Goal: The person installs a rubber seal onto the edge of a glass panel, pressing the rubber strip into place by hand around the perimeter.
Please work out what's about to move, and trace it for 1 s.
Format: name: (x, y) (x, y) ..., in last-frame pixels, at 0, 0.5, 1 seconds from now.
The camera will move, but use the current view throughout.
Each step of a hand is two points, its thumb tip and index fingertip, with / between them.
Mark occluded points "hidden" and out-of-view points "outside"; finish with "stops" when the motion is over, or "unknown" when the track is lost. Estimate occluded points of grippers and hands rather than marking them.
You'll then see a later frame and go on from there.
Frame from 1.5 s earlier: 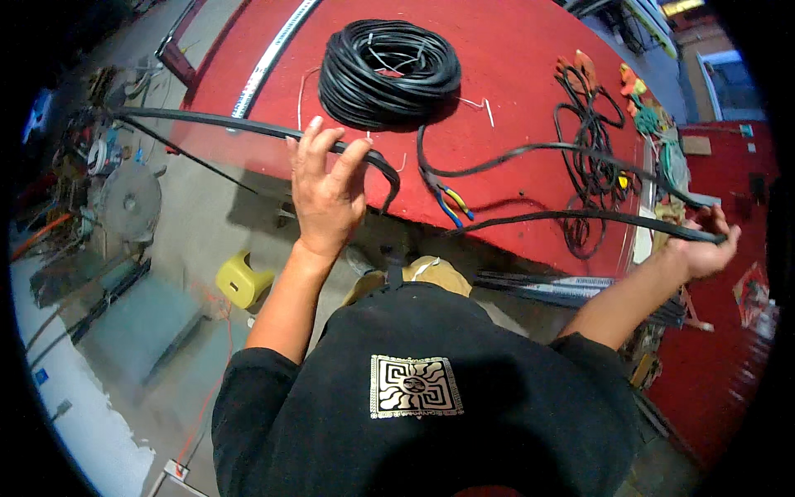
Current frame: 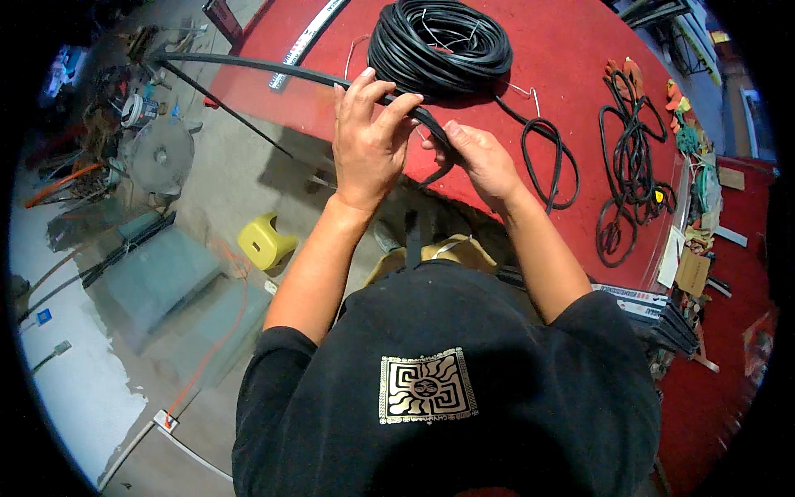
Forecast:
black rubber seal strip: (429, 122) (419, 122) (408, 118)
right hand: (450, 122)/(426, 143) (435, 130)/(426, 149) (411, 129)/(416, 143)

